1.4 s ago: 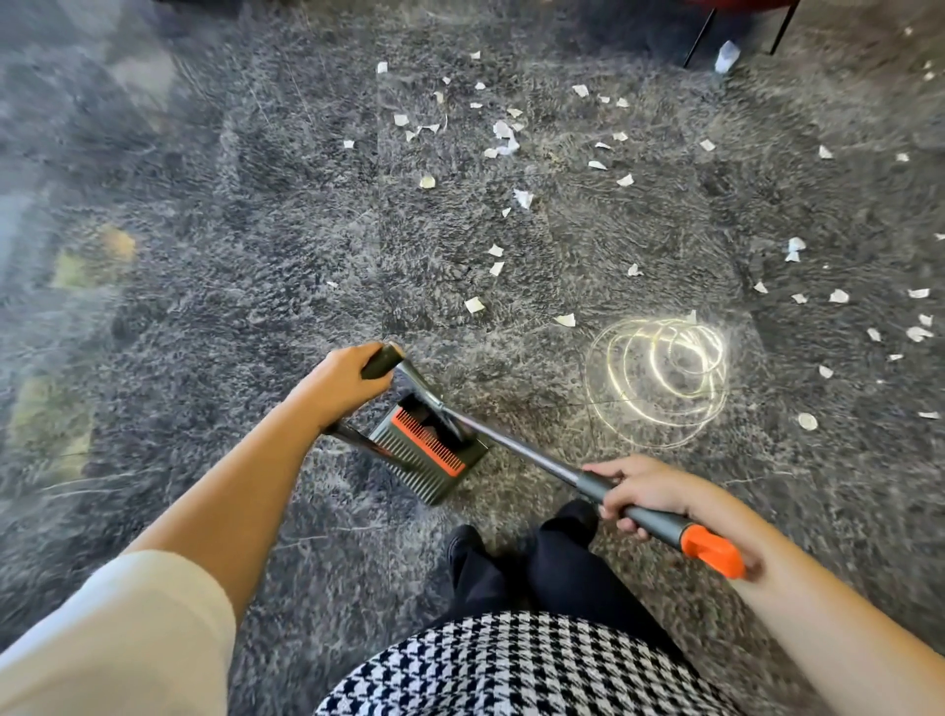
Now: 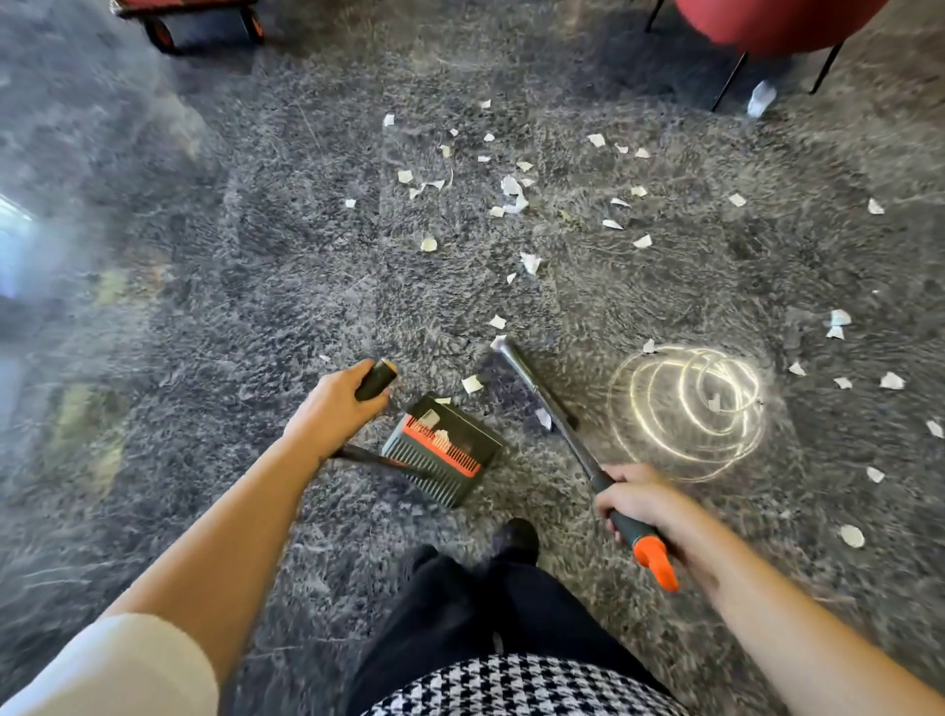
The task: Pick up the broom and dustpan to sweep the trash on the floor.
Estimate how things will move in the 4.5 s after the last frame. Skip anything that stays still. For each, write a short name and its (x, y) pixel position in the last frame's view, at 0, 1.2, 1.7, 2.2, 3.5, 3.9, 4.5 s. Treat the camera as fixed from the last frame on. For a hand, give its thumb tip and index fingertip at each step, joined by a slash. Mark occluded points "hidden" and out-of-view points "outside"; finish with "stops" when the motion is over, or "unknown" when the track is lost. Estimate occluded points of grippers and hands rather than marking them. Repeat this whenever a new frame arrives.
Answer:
grey broom with orange handle tip: (570, 437) (547, 339) (577, 240) (567, 240) (493, 220) (459, 254) (463, 227)
long-handled dustpan with orange comb: (440, 450) (385, 361) (430, 277) (444, 234) (391, 238) (379, 244) (348, 241)
left hand: (384, 393)/(376, 389) (356, 300)/(346, 299) (400, 220)/(392, 216) (412, 185)/(408, 178) (383, 180)/(382, 177) (376, 189)/(376, 187) (353, 189)/(358, 184)
right hand: (603, 517)/(588, 491) (575, 406)/(563, 380) (602, 287)/(596, 279) (588, 281)/(589, 261) (522, 270)/(517, 265) (501, 289)/(496, 279) (494, 279)/(500, 257)

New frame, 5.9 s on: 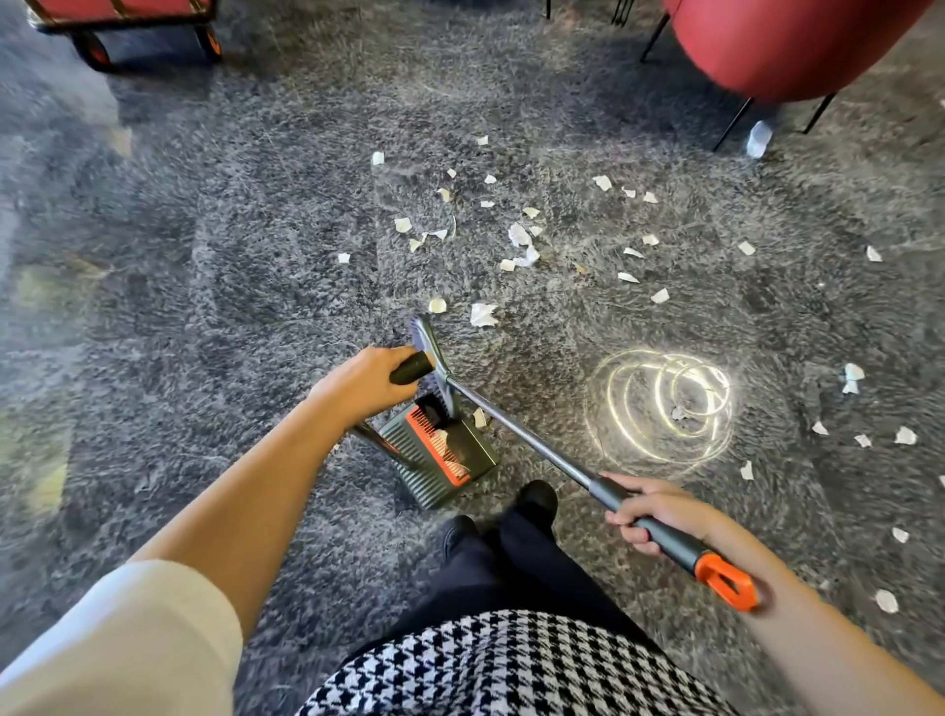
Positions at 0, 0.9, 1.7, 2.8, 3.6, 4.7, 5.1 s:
grey broom with orange handle tip: (532, 440) (632, 529) (610, 548) (563, 256) (495, 213) (385, 69) (325, 91)
long-handled dustpan with orange comb: (434, 450) (448, 508) (454, 516) (444, 261) (404, 244) (272, 115) (237, 103)
left hand: (413, 383)/(417, 372) (422, 452)/(425, 437) (406, 434)/(403, 414) (393, 209)/(384, 207) (340, 200)/(331, 197) (219, 85)/(209, 74) (185, 67)/(178, 59)
right hand: (614, 519)/(592, 472) (672, 647)/(669, 618) (719, 677)/(679, 581) (601, 296)/(587, 289) (565, 222)/(538, 211) (415, 84)/(412, 81) (355, 99)/(352, 101)

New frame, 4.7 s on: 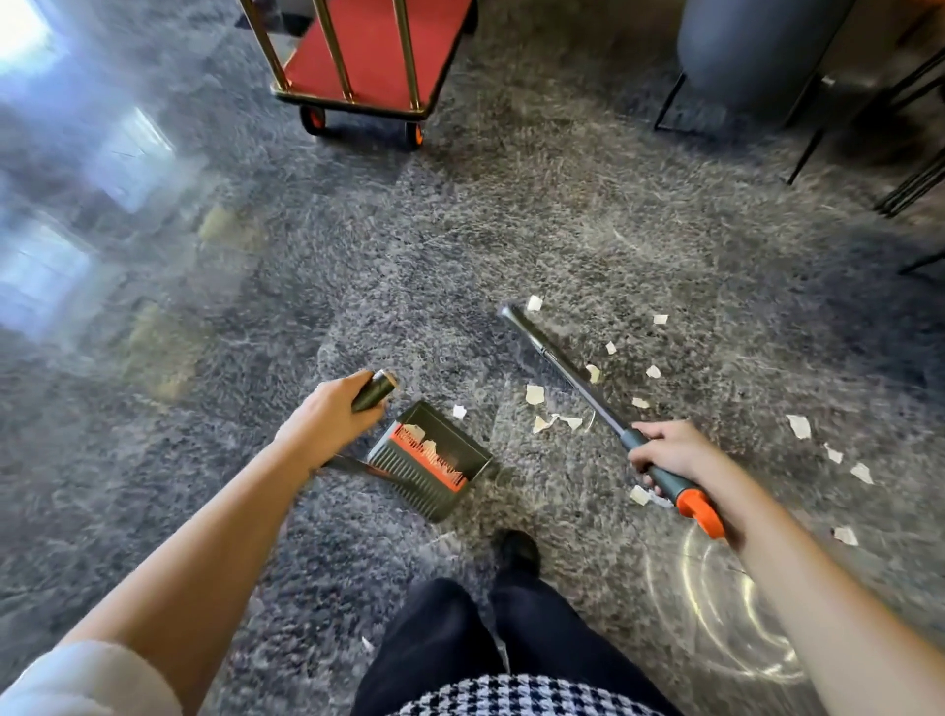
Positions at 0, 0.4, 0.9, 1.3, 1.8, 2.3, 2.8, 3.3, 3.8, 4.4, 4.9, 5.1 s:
grey broom with orange handle tip: (594, 402) (506, 420) (455, 424) (443, 417) (431, 413) (490, 383) (581, 247) (563, 201) (479, 165) (581, 144) (675, 129) (660, 116)
long-handled dustpan with orange comb: (428, 461) (394, 421) (347, 418) (324, 417) (318, 415) (345, 385) (446, 230) (474, 174) (444, 140) (502, 116) (585, 62) (600, 42)
left hand: (380, 403)/(372, 397) (352, 357)/(348, 351) (318, 351)/(313, 346) (316, 351)/(314, 342) (310, 346)/(305, 339) (331, 298)/(330, 290) (430, 172)/(429, 166) (468, 111)/(477, 108) (466, 84)/(482, 83) (529, 55)/(542, 54) (620, 14)/(632, 19) outside/(660, 2)
right hand: (631, 461)/(625, 423) (542, 478)/(535, 436) (513, 494)/(509, 444) (459, 476)/(474, 438) (462, 481)/(474, 435) (505, 442)/(525, 405) (588, 291)/(595, 276) (553, 233)/(558, 233) (477, 195)/(492, 194) (559, 168)/(565, 176) (641, 150)/(644, 151) (617, 135)/(622, 126)

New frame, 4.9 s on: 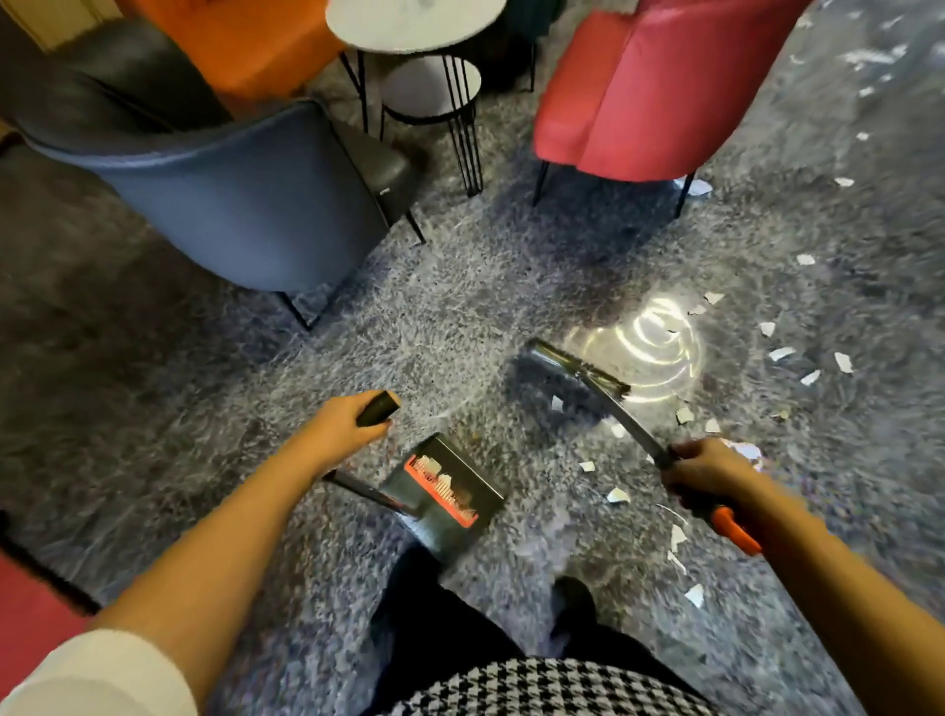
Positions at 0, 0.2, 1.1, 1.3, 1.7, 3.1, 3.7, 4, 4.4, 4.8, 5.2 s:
grey broom with orange handle tip: (628, 424) (579, 426) (423, 510) (444, 504) (427, 517) (434, 543) (615, 609) (732, 662) (682, 602) (540, 487) (526, 473)
long-handled dustpan with orange comb: (440, 496) (406, 461) (352, 444) (358, 444) (350, 451) (362, 464) (454, 468) (529, 463) (552, 431) (533, 387) (516, 371)
left hand: (389, 426)/(391, 406) (362, 382)/(372, 360) (354, 366)/(370, 350) (359, 372)/(381, 353) (350, 363)/(371, 345) (366, 380)/(391, 363) (473, 387)/(498, 375) (541, 387)/(562, 376) (580, 354)/(586, 348) (582, 325)/(591, 321) (570, 318)/(580, 315)
right hand: (670, 484)/(662, 476) (602, 495)/(601, 488) (446, 627)/(451, 563) (444, 614)/(465, 557) (410, 607)/(415, 590) (441, 659)/(463, 597) outside/(629, 679) outside (627, 673)/(626, 663) (479, 549)/(501, 530) (465, 546)/(513, 522)

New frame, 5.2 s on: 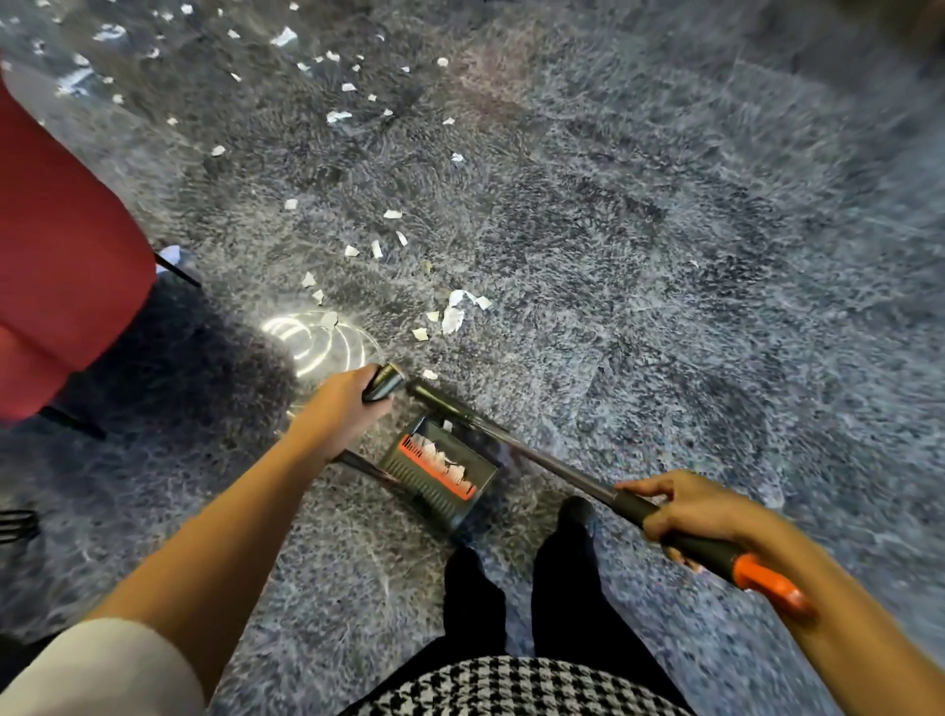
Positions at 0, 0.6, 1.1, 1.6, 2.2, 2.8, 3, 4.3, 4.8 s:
grey broom with orange handle tip: (561, 469) (515, 420) (528, 447) (565, 368) (560, 228) (514, 231) (518, 214) (541, 184) (656, 64)
long-handled dustpan with orange comb: (439, 471) (404, 458) (405, 459) (422, 417) (440, 277) (428, 251) (422, 245) (426, 197) (541, 55)
left hand: (389, 400)/(386, 390) (357, 388)/(350, 387) (358, 372)/(352, 373) (369, 345)/(362, 334) (382, 230)/(375, 228) (372, 204)/(365, 200) (370, 202)/(363, 199) (397, 140)/(388, 140) outside/(520, 1)
right hand: (649, 538)/(607, 488) (552, 476)/(545, 462) (621, 489)/(577, 450) (621, 421)/(599, 389) (584, 257)/(577, 259) (576, 238)/(544, 238) (586, 220)/(557, 219) (585, 209)/(581, 205) (682, 104)/(684, 91)

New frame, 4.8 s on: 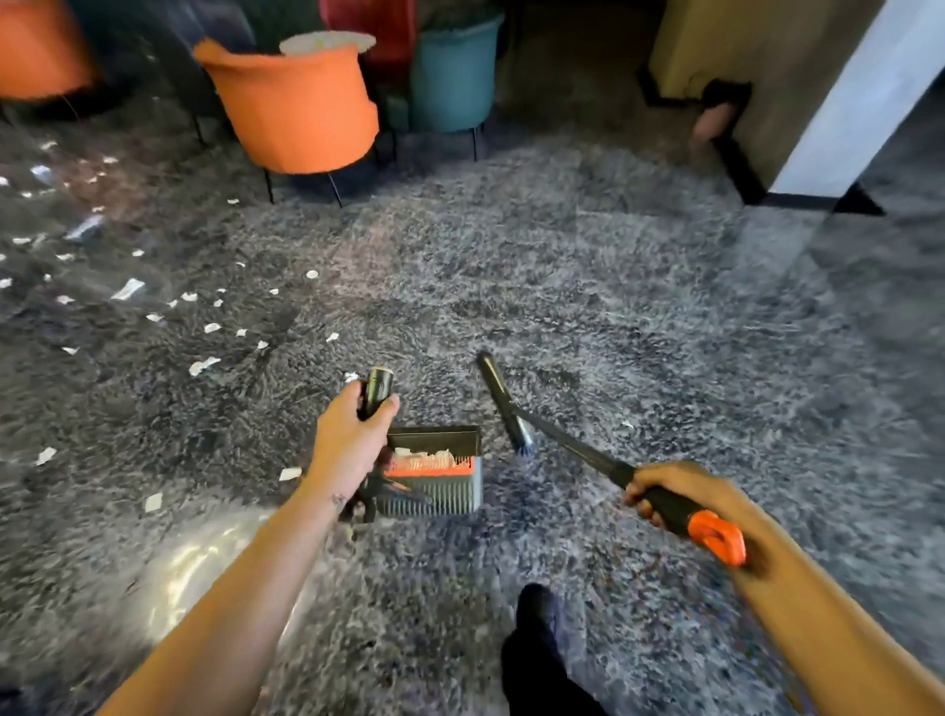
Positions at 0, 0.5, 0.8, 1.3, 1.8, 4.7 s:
grey broom with orange handle tip: (576, 446) (631, 228) (640, 148) (625, 75) (632, 33) outside
long-handled dustpan with orange comb: (428, 471) (548, 225) (572, 144) (577, 77) (593, 34) outside
left hand: (393, 395)/(380, 411) (521, 173)/(513, 184) (552, 107)/(543, 118) (570, 40)/(562, 49) (585, 7)/(579, 14) outside
right hand: (629, 494)/(632, 499) (661, 259)/(662, 253) (657, 183)/(658, 174) (634, 97)/(635, 89) (640, 49)/(638, 47) outside

